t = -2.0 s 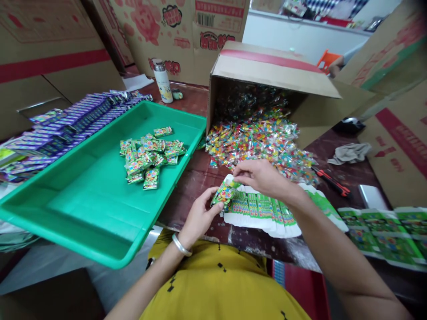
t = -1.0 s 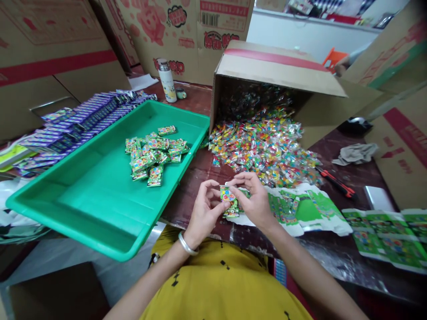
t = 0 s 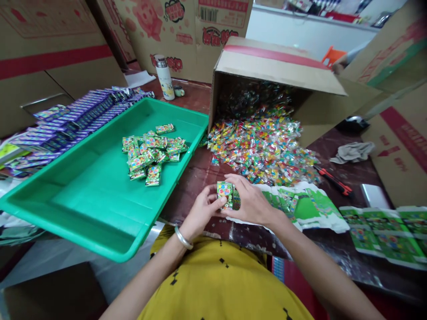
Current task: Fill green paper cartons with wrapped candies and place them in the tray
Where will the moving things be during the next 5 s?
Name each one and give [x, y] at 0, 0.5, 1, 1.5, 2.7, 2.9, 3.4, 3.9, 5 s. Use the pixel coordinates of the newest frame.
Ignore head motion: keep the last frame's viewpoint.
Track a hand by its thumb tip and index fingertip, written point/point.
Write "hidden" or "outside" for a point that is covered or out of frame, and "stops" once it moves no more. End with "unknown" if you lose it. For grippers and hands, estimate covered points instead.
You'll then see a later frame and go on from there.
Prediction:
green paper carton: [225, 195] [197, 169] [170, 144] stops
green paper carton: hidden [227, 197] [226, 197] [227, 199] [226, 202] [222, 196] [226, 203] [225, 205] [213, 185]
left hand: [228, 200]/[224, 190] [226, 198]/[212, 174] [227, 209]/[218, 181] [227, 210]/[219, 184] [231, 204]/[235, 200] [226, 195]/[227, 192] [227, 201]/[226, 189] [227, 202]/[218, 192] [215, 192]/[210, 183]
right hand: [225, 210]/[222, 181] [238, 180]/[236, 180] [227, 188]/[225, 185] [225, 190]/[224, 186] [234, 200]/[240, 193] [230, 195]/[231, 187] [230, 191]/[229, 189] [226, 191]/[229, 190] [231, 169]/[232, 162]

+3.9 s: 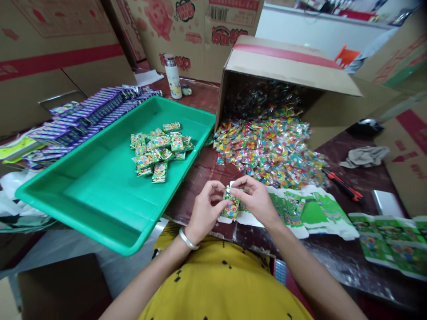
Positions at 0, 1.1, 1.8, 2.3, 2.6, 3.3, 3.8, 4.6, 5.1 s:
green paper carton: [231, 204] [219, 184] [227, 188] [229, 186] [227, 189] [230, 194] [230, 199] hidden hidden
left hand: [232, 202]/[224, 191] [221, 191]/[216, 182] [223, 198]/[225, 190] [226, 196]/[228, 187] [230, 197]/[220, 174] [231, 198]/[222, 184] [233, 200]/[230, 185] [234, 209]/[226, 183] [233, 201]/[241, 192]
right hand: [232, 191]/[235, 189] [237, 169]/[237, 162] [232, 170]/[237, 173] [230, 171]/[230, 171] [228, 174]/[226, 178] [230, 182]/[234, 182] [234, 185]/[234, 190] [237, 182]/[235, 183] [242, 190]/[237, 178]

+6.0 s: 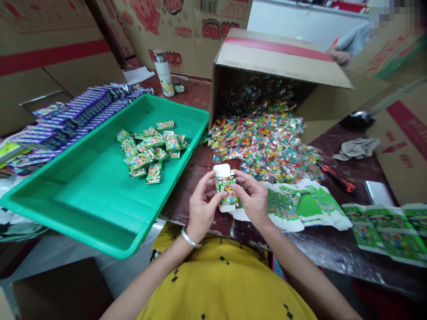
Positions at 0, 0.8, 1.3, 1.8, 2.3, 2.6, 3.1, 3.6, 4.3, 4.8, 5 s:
green paper carton: [226, 188] [228, 198] [227, 194] [218, 181] [226, 190] [226, 184] [230, 194] [230, 195] [194, 180] [169, 169] [169, 169]
left hand: [226, 192]/[215, 172] [226, 195]/[220, 181] [223, 191]/[217, 186] [218, 189]/[216, 180] [224, 193]/[226, 184] [226, 193]/[219, 172] [229, 196]/[220, 182] [228, 198]/[223, 179] [221, 191]/[210, 172] [232, 201]/[225, 192] [231, 201]/[231, 197]
right hand: [232, 185]/[233, 173] [228, 181]/[232, 182] [233, 172]/[232, 173] [242, 152]/[239, 153] [226, 173]/[217, 170] [232, 176]/[228, 171] [231, 181]/[234, 176] [229, 178]/[236, 185] [242, 177]/[240, 177] stops

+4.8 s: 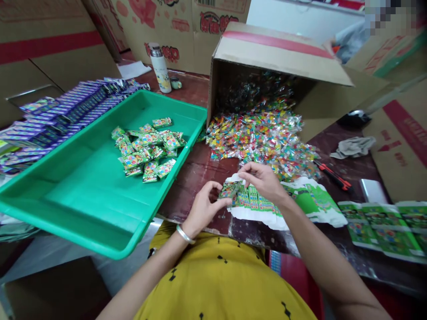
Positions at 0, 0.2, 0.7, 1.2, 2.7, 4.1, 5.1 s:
green paper carton: [230, 190] [231, 198] [230, 203] [225, 191] [229, 197] [227, 188] [228, 192]
left hand: [230, 200]/[224, 191] [230, 200]/[229, 196] [233, 211]/[237, 195] [227, 193]/[219, 181] [224, 193]/[218, 189] [228, 196]/[220, 180] [227, 197]/[219, 175]
right hand: [239, 175]/[239, 177] [240, 175]/[240, 177] [232, 205]/[237, 199] [231, 187]/[230, 180] [240, 181]/[236, 173] [233, 174]/[229, 176] [225, 177]/[229, 178]

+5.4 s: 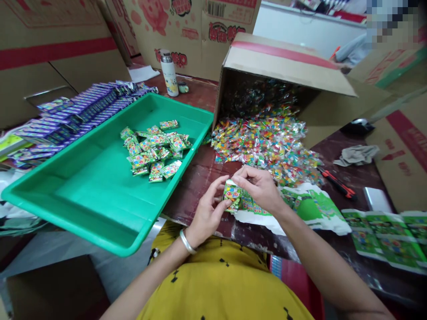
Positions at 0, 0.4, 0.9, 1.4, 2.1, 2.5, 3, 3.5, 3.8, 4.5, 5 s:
green paper carton: [232, 196] [227, 194] [167, 160] stops
green paper carton: hidden hidden [234, 199] [234, 200] [233, 198] [226, 188] [223, 197] [221, 199] [216, 203] [202, 184] [212, 184]
left hand: [230, 199]/[227, 178] [229, 192]/[228, 185] [234, 209]/[226, 183] [233, 199]/[230, 198] [235, 200]/[239, 195] [226, 192]/[218, 180] [221, 196]/[218, 185] [221, 195]/[215, 182] [218, 198]/[219, 183] [207, 189]/[206, 180] [214, 189]/[214, 181]
right hand: [234, 179]/[236, 187] [239, 179]/[236, 169] [235, 183]/[233, 185] [242, 179]/[241, 180] [239, 195]/[242, 187] [233, 187]/[232, 179] [229, 184]/[230, 185] [223, 179]/[228, 181] [224, 187]/[223, 190] [219, 155]/[217, 155] [217, 165]/[216, 167]

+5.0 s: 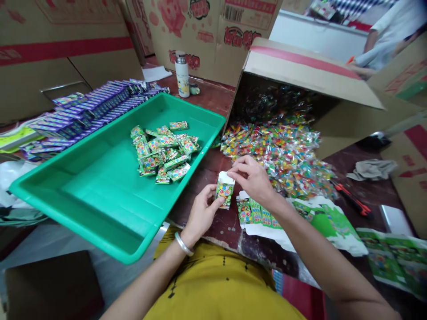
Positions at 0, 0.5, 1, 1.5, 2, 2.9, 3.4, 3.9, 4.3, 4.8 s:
green paper carton: [224, 192] [237, 208] [240, 209] [237, 211] [206, 187] [144, 139] stops
green paper carton: hidden hidden hidden hidden [246, 208] [241, 207] [239, 201] [241, 204] [240, 210] [240, 209]
left hand: [225, 197]/[225, 189] [237, 210]/[234, 195] [238, 211]/[233, 190] [236, 207]/[231, 192] [248, 222]/[238, 188] [242, 210]/[247, 198] [242, 205]/[244, 199] [240, 207]/[238, 189] [239, 205]/[232, 191] [237, 206]/[239, 187]
right hand: [230, 173]/[228, 174] [240, 197]/[239, 198] [240, 195]/[243, 194] [250, 195]/[243, 192] [244, 205]/[243, 190] [248, 207]/[245, 190] [248, 204]/[252, 193] [247, 197]/[246, 192] [244, 195]/[248, 194] [246, 192]/[249, 197]

